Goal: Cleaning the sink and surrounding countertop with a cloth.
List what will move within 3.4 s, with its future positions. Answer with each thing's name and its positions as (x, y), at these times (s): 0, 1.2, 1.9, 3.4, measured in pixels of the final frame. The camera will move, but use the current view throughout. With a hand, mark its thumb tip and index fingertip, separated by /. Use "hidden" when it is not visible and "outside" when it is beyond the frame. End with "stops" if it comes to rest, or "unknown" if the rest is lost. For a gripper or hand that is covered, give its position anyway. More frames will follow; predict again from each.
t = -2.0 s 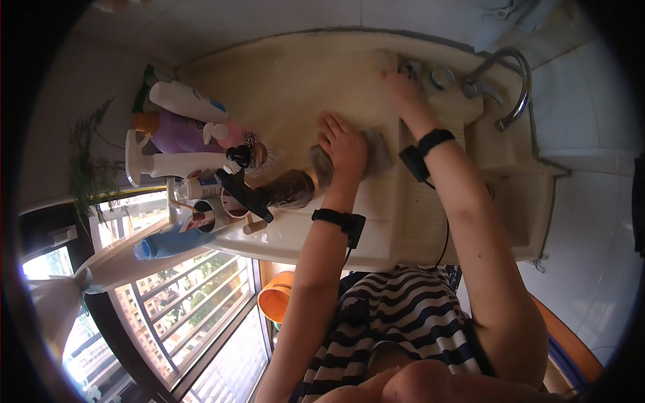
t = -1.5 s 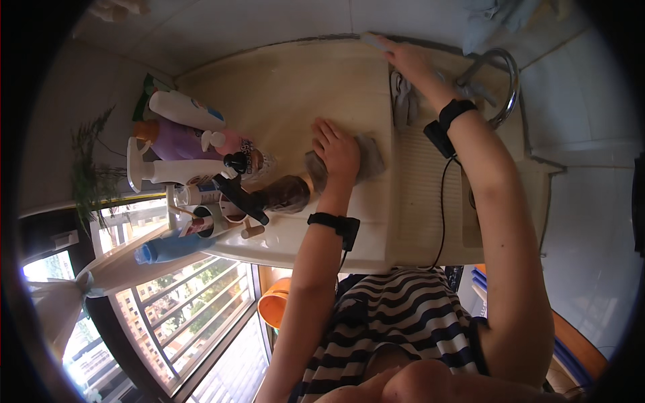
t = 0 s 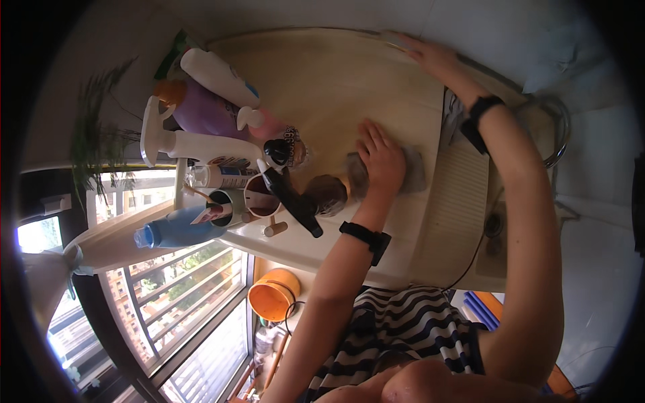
gray and yellow scrub brush: (401, 42) (375, 39) (468, 76) (489, 79)
right hand: (407, 49)/(399, 33) (376, 47)/(369, 29) (463, 82)/(472, 68) (502, 81)/(475, 62)

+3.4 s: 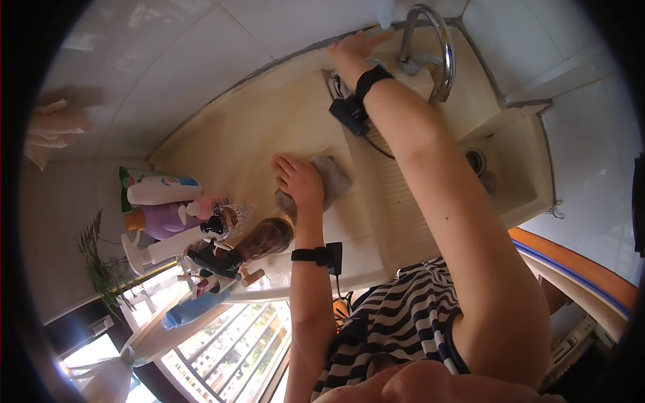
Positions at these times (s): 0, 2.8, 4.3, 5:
gray and yellow scrub brush: (371, 36) (319, 67) (420, 110) (440, 32)
left hand: (303, 160)/(281, 153) (315, 154)/(291, 145) (298, 159)/(279, 152) (290, 163)/(271, 155)
right hand: (378, 30)/(353, 30) (379, 19)/(355, 23) (420, 99)/(419, 87) (429, 25)/(431, 25)

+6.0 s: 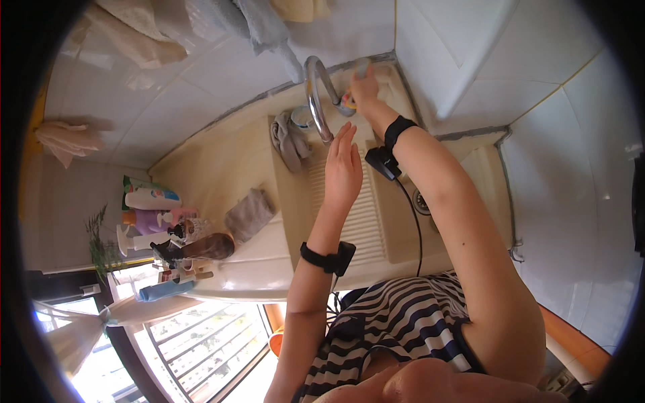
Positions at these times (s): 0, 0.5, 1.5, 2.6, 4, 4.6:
gray and yellow scrub brush: (357, 79) (349, 84) (374, 77) (343, 82) (402, 109) (397, 68)
left hand: (354, 145)/(354, 129) (346, 110)/(340, 98) (354, 99)/(363, 96) (308, 164)/(311, 160) (350, 183)/(353, 176) (351, 204)/(354, 196)
right hand: (360, 71)/(377, 58) (342, 82)/(356, 66) (361, 78)/(375, 62) (335, 84)/(356, 74) (395, 114)/(408, 92) (394, 75)/(407, 61)

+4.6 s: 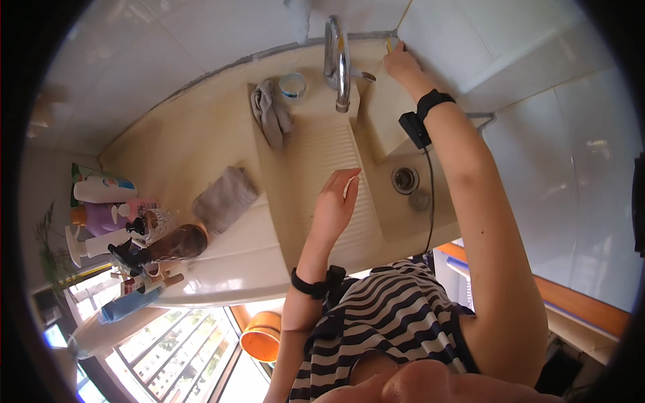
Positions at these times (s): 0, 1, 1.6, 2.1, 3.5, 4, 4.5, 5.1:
gray and yellow scrub brush: (393, 48) (407, 92) (399, 69) (406, 78) (398, 90) (406, 97) (345, 148) (315, 157)
left hand: (355, 177)/(356, 170) (340, 219)/(338, 217) (350, 212)/(348, 209) (354, 210)/(354, 208) (350, 215)/(350, 211) (335, 221)/(335, 217) (322, 226)/(322, 223) (284, 238)/(285, 234)
right hand: (390, 54)/(402, 43) (399, 98)/(414, 81) (397, 80)/(409, 63) (400, 89)/(410, 73) (398, 105)/(409, 84) (403, 106)/(414, 87) (337, 152)/(344, 134) (332, 165)/(331, 149)

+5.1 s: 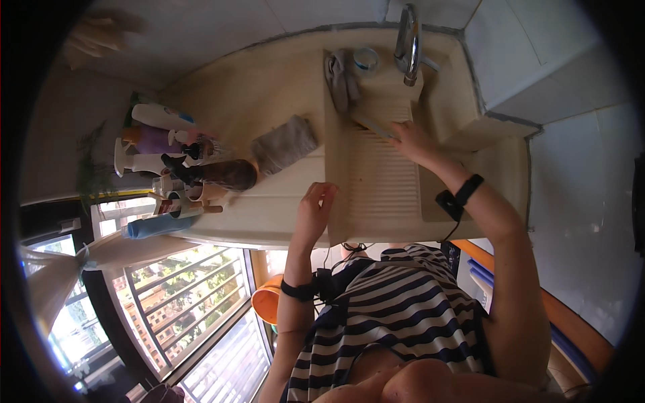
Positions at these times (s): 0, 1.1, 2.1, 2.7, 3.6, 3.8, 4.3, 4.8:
left hand: (335, 187)/(336, 185) (425, 212)/(430, 204) (447, 281)/(460, 265) (470, 268)/(477, 249) (481, 202)/(480, 198) (473, 179)/(472, 177) (367, 175)/(359, 159) (317, 176)/(311, 164)
right hand: (392, 138)/(393, 124) (469, 189)/(467, 181) (546, 197)/(540, 185) (548, 186)/(540, 171) (476, 85)/(466, 78) (450, 72)/(444, 69) (354, 73)/(374, 61) (360, 73)/(380, 64)

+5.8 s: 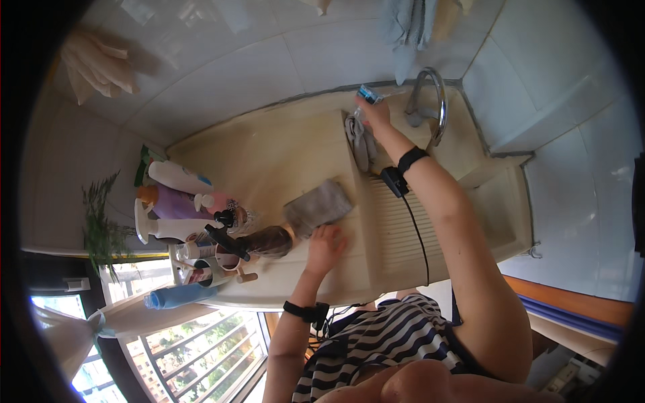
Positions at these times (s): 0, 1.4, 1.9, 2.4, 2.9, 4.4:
clear plastic cup with blue band: (367, 99) (304, 96) (371, 134) (279, 117) (371, 152) (446, 119)
left hand: (341, 238)/(336, 230) (340, 239)/(335, 232) (346, 237)/(339, 228) (347, 238)/(339, 229) (341, 237)/(336, 227) (370, 248)/(363, 238)
right hand: (352, 95)/(361, 98) (295, 89)/(304, 99) (362, 129)/(372, 123) (272, 117)/(286, 113) (364, 145)/(371, 142) (441, 109)/(435, 109)

